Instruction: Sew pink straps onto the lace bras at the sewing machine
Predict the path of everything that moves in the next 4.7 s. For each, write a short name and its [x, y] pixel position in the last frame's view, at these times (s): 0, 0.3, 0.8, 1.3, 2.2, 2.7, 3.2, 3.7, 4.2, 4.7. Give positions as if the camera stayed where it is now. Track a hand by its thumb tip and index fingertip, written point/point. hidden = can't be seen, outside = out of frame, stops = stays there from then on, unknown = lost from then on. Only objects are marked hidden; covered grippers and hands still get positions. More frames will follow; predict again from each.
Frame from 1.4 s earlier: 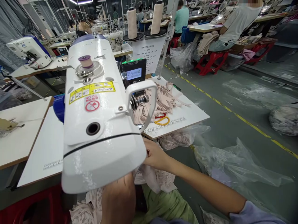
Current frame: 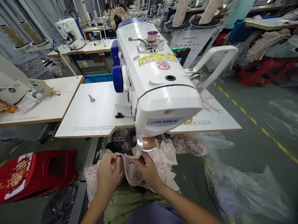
scissors with red and yellow handles: [190, 121] [190, 121] [190, 121] [184, 115] [156, 171] [164, 176] [157, 173] [179, 164] [187, 117] [187, 117]
pale pink lace bra: [134, 170] [135, 171] [144, 170] [153, 168] [144, 174] [147, 173] [145, 173] [147, 169] [147, 166] [168, 167]
left hand: [122, 158]/[121, 160] [131, 159]/[134, 159] [139, 160]/[141, 163] [144, 161]/[142, 169] [141, 160]/[143, 168] [139, 157]/[141, 165] [139, 158]/[141, 165] [135, 156]/[136, 155] [136, 155]/[137, 158] [156, 150]/[158, 164]
right hand: [132, 158]/[132, 157] [137, 170]/[135, 168] [140, 163]/[137, 160] [185, 114]/[179, 109] [158, 178]/[152, 164] [166, 188]/[161, 171] [158, 181]/[152, 166] [179, 165]/[174, 158] [171, 148]/[167, 147] [164, 142]/[161, 146]

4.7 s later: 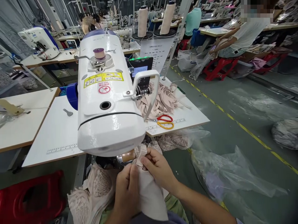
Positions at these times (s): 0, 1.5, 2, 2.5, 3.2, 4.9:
pale pink lace bra: [147, 182] [148, 167] [136, 169] [142, 168] [144, 176] [164, 197]
left hand: [134, 166]/[138, 180] [125, 164]/[125, 155] [120, 165]/[121, 160] [125, 164]/[126, 160] [121, 167]/[125, 164] [160, 198]/[158, 189]

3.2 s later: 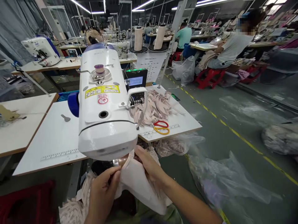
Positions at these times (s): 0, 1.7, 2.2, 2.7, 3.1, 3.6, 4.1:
pale pink lace bra: [140, 182] [160, 204] [150, 202] [140, 200] [140, 221] [137, 218] [144, 213]
pink strap: hidden hidden hidden [151, 142] [141, 163] [149, 166] [135, 184]
left hand: [118, 173]/[121, 170] [156, 205]/[155, 197] unknown
right hand: [133, 147]/[131, 152] [152, 197]/[156, 197] [144, 107]/[146, 106] [150, 124]/[155, 138] [145, 156]/[141, 163] [145, 167]/[143, 168] [132, 191]/[129, 192]

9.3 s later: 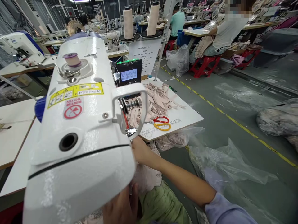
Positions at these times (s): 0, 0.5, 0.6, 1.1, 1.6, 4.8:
pale pink lace bra: [147, 177] [136, 181] [135, 181] [131, 182] [131, 188] [115, 206]
left hand: [132, 182]/[128, 167] [105, 179]/[110, 169] [105, 179]/[110, 170] [96, 183]/[103, 173] [99, 184]/[105, 175] [121, 198]/[121, 193]
right hand: [122, 146]/[122, 147] [129, 153]/[129, 150] [129, 156]/[129, 153] [127, 168]/[129, 160] [125, 167]/[128, 159] [135, 205]/[132, 196]

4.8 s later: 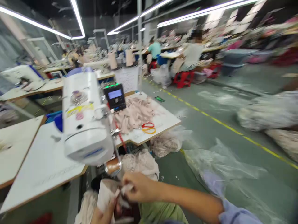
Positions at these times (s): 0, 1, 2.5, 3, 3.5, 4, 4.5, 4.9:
pale pink lace bra: [110, 196] [111, 200] [116, 192] [118, 189] [115, 189] [107, 183] [123, 178] [120, 175]
pink strap: [126, 190] [122, 192] [133, 189] [132, 185] [129, 181] [118, 166] hidden hidden
left hand: [114, 187]/[115, 186] [120, 199]/[121, 194] [123, 197]/[126, 196] [125, 191]/[124, 198] [120, 187]/[120, 185] [97, 215]/[94, 180] [113, 185]/[114, 170] [116, 184]/[115, 166]
right hand: [127, 195]/[124, 188] [124, 196]/[121, 197] [132, 192]/[129, 190] [127, 193]/[127, 193] [125, 186]/[125, 187] [119, 174]/[120, 176] unknown

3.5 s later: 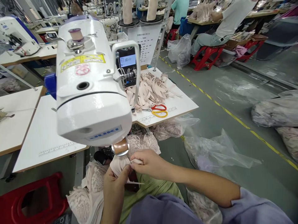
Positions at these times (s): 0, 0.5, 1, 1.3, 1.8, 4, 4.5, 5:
pale pink lace bra: [121, 167] [114, 163] [129, 157] [127, 156] [127, 155] [139, 149] [136, 151] [145, 156]
pink strap: [136, 162] [126, 147] hidden hidden hidden hidden hidden hidden
left hand: [127, 166]/[125, 163] [103, 194]/[99, 158] [117, 162]/[121, 149] [121, 162]/[122, 146] [121, 164]/[122, 147] [123, 157]/[119, 141] [125, 159]/[108, 146] unknown
right hand: [132, 166]/[132, 167] [127, 155]/[129, 158] unknown

